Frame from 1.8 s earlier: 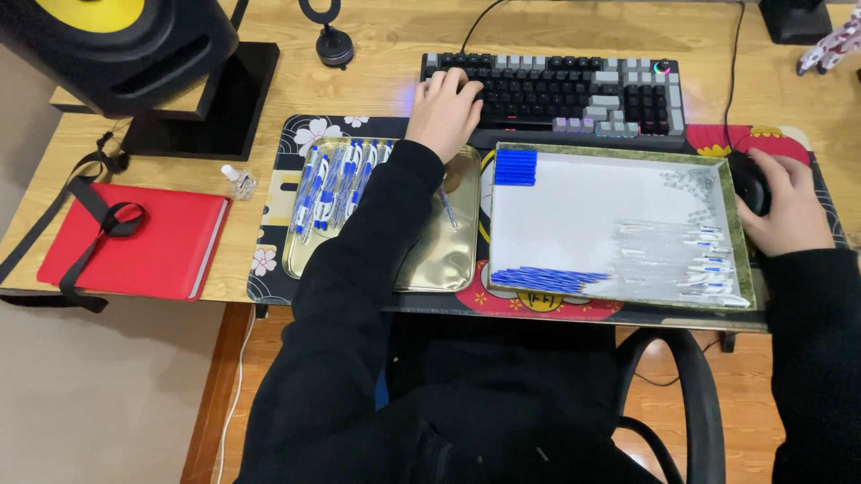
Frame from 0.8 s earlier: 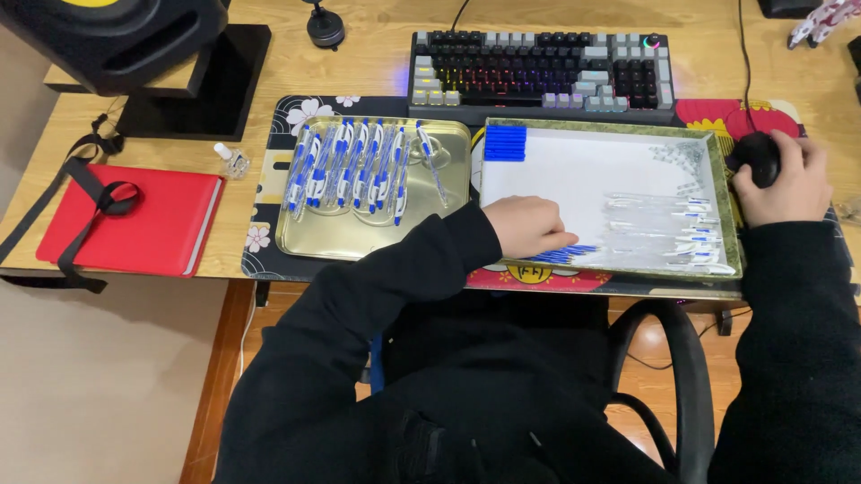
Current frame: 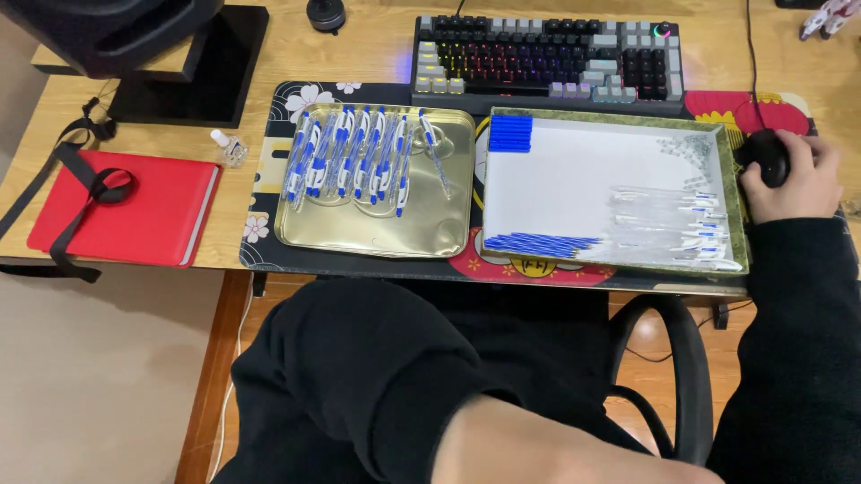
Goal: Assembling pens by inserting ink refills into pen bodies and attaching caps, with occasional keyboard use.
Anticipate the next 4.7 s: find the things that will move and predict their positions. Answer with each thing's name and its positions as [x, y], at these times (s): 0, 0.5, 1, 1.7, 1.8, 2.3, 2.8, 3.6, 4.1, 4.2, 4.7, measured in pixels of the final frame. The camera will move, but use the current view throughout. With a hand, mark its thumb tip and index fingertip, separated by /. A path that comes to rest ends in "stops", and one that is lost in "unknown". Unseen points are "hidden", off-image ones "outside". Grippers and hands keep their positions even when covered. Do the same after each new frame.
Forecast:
black computer mouse: [767, 157] [776, 161] [782, 156] [786, 157] [787, 157] [789, 157] stops
left hand: [704, 453]/[742, 462] [711, 461]/[730, 471] [534, 361]/[561, 370] [477, 297]/[469, 273] [472, 293]/[460, 269] [470, 291]/[458, 277] [469, 290]/[458, 280] [470, 291]/[460, 274] stops
right hand: [756, 166]/[777, 135] [763, 168]/[787, 142] [769, 166]/[795, 139] [773, 166]/[798, 139] [774, 166]/[798, 138] [775, 165]/[802, 138] [776, 164]/[803, 139] stops

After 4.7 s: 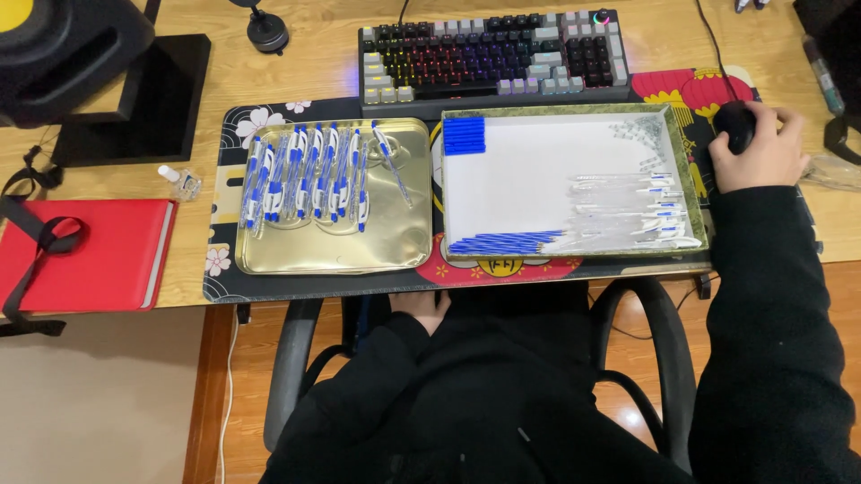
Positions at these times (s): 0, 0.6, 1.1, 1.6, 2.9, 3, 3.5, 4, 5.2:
black computer mouse: [736, 126] [743, 142] [743, 142] [743, 142] [722, 123] [722, 122] [722, 118] [725, 132] [725, 132]
clear pen body with white clip: hidden hidden hidden [593, 223] [585, 359] [584, 357] [562, 356] [537, 331] [489, 284]
left hand: [448, 291]/[436, 273] [448, 290]/[438, 272] [448, 291]/[435, 275] [532, 349]/[545, 338] [550, 351]/[554, 341] [549, 350]/[554, 340] [552, 355]/[557, 342] [546, 340]/[551, 328] [497, 287]/[510, 262]
right hand: [725, 136]/[748, 109] [692, 138]/[692, 139] [609, 213]/[607, 202] [589, 228]/[588, 222] [720, 131]/[734, 104] [722, 130]/[736, 103] [721, 124]/[735, 100] [645, 111]/[650, 113] [550, 240]/[545, 235]

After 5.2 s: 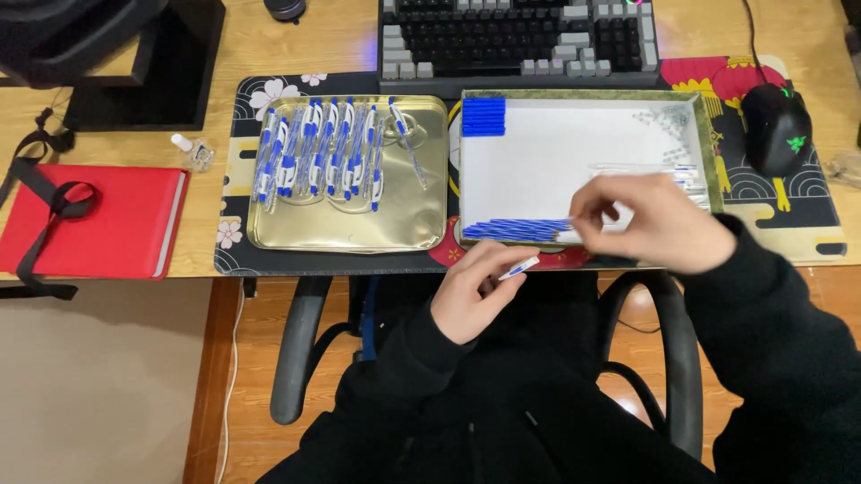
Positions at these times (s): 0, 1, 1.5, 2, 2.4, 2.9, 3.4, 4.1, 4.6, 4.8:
clear pen body with white clip: [511, 273] [504, 259] [499, 257] [490, 258] [481, 265] [472, 257] [476, 261] [468, 257] [476, 270] [484, 276]
thin blue ink refill: hidden hidden [511, 225] [552, 176] [580, 207] [538, 225] hidden hidden hidden hidden
short blue pen cap: hidden hidden hidden hidden hidden hidden hidden [498, 155] [524, 244] [531, 255]
left hand: [519, 276]/[535, 252] [510, 261]/[522, 239] [504, 261]/[515, 237] [498, 257]/[514, 234] [505, 260]/[509, 250] [494, 248]/[493, 238] [506, 256]/[500, 243] [498, 250]/[495, 233] [503, 254]/[512, 243] [517, 268]/[520, 254]
right hand: [578, 231]/[573, 226] [528, 227]/[520, 215] [511, 227]/[513, 226] [557, 184]/[575, 107] [572, 211]/[609, 174] [578, 210]/[583, 198] [502, 145]/[500, 140] [510, 160]/[512, 154] [539, 237]/[529, 234] [545, 246]/[532, 242]

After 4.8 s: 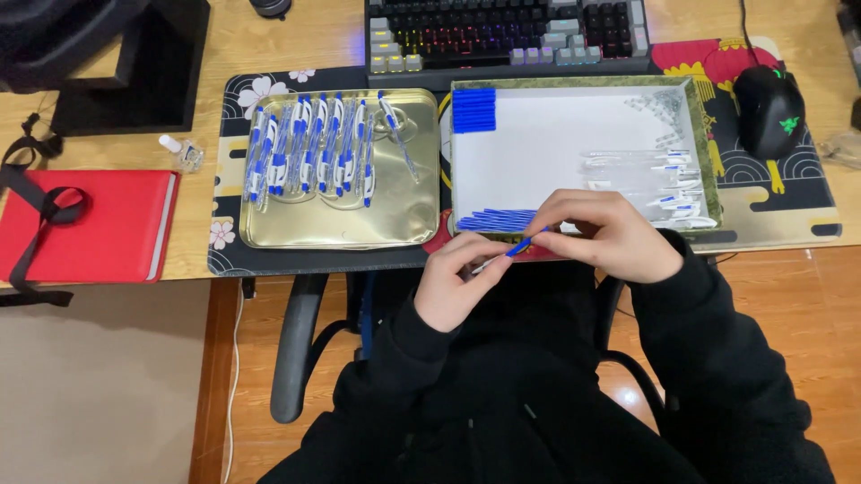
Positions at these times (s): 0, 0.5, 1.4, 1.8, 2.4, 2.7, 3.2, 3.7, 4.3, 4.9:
clear pen body with white clip: [476, 269] [477, 269] [479, 267] [461, 274] [456, 285] [456, 287] [459, 290] [458, 291] [444, 284] [359, 214]
short blue pen cap: [522, 246] [516, 253] [503, 258] [459, 237] [436, 236] [425, 235] hidden hidden hidden [364, 199]
left hand: [509, 259]/[511, 245] [506, 258]/[509, 249] [505, 261]/[506, 247] [470, 244]/[473, 244] [437, 227]/[447, 252] [420, 218]/[443, 257] [444, 232]/[466, 240] [443, 230]/[455, 252] [422, 223]/[440, 236] [387, 197]/[389, 196]
right hand: [535, 236]/[522, 233] [535, 250]/[519, 247] [512, 263]/[505, 258] [689, 119]/[673, 127] [744, 106]/[785, 65] [743, 118]/[784, 78] [742, 119]/[779, 82] [743, 117]/[779, 82] [742, 119]/[777, 82] [748, 113]/[782, 83]

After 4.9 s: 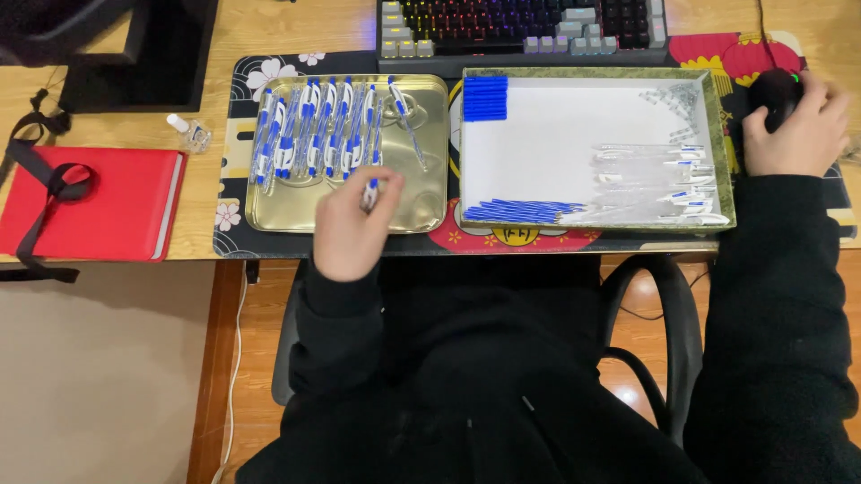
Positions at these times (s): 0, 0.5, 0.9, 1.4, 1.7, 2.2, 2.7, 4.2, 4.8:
black computer mouse: [775, 101] [774, 102] [773, 103] [774, 103] [774, 104] [775, 105] [776, 104] [785, 115] [785, 115]
assembled blue and clear pen: [408, 124] [408, 124] [397, 121] [385, 126] stops
clear pen body with white clip: [369, 198] [380, 184] [367, 173] [361, 179] [384, 135] [420, 147] [429, 146] [397, 126] [397, 126]
short blue pen cap: [374, 183] [429, 160] [410, 145] [406, 153] [396, 100] hidden hidden hidden [393, 170]
clear pen body with white clip: hidden hidden hidden hidden hidden hidden hidden [645, 186] [556, 219]
left hand: [397, 181]/[399, 181] [413, 165]/[413, 164] [410, 152]/[407, 141] [398, 158]/[388, 166] [401, 125]/[398, 99] [415, 169]/[418, 154] [430, 188]/[433, 166] [442, 190]/[437, 164] [519, 246]/[520, 220]
right hand: [767, 109]/[804, 78] [765, 112]/[804, 80] [765, 110]/[804, 80] [766, 114]/[804, 83] [764, 113]/[804, 83] [764, 116]/[801, 86] [764, 113]/[804, 83] [636, 186]/[635, 176] [565, 214]/[555, 200]

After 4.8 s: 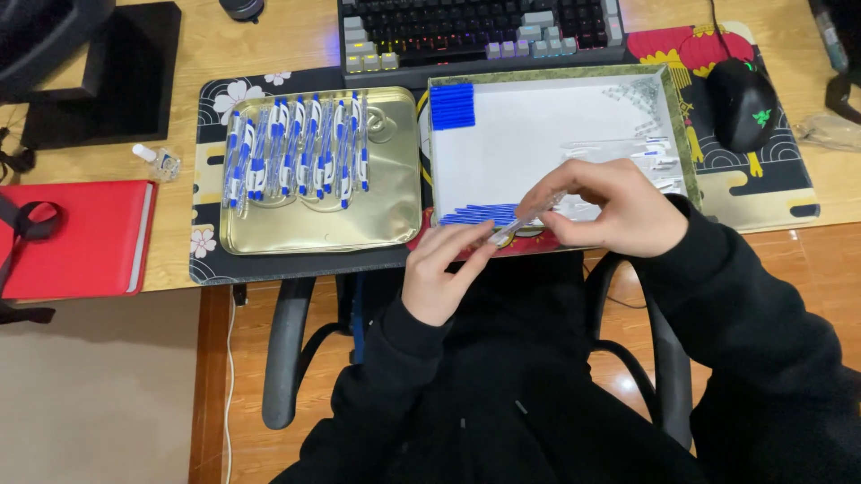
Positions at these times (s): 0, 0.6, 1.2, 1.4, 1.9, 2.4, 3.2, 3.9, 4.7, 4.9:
clear pen body with white clip: [527, 219] [486, 197] [500, 227] [497, 241] [476, 247] [460, 250] [480, 268] [474, 260] [464, 250] [465, 250]
left hand: [495, 249]/[493, 223] [446, 236]/[452, 214] [458, 249]/[464, 227] [457, 250]/[465, 238] [444, 252]/[451, 238] [481, 255]/[483, 231] [504, 268]/[506, 255] [496, 258]/[494, 244] [485, 247]/[486, 227] [484, 247]/[486, 229]
right hand: [535, 214]/[523, 201] [617, 115]/[628, 110] [621, 101]/[630, 113] [631, 103]/[633, 121] [633, 109]/[629, 115] [591, 136]/[586, 123] [511, 259]/[505, 259] [511, 252]/[502, 250] [496, 208]/[498, 198] [497, 205]/[501, 203]

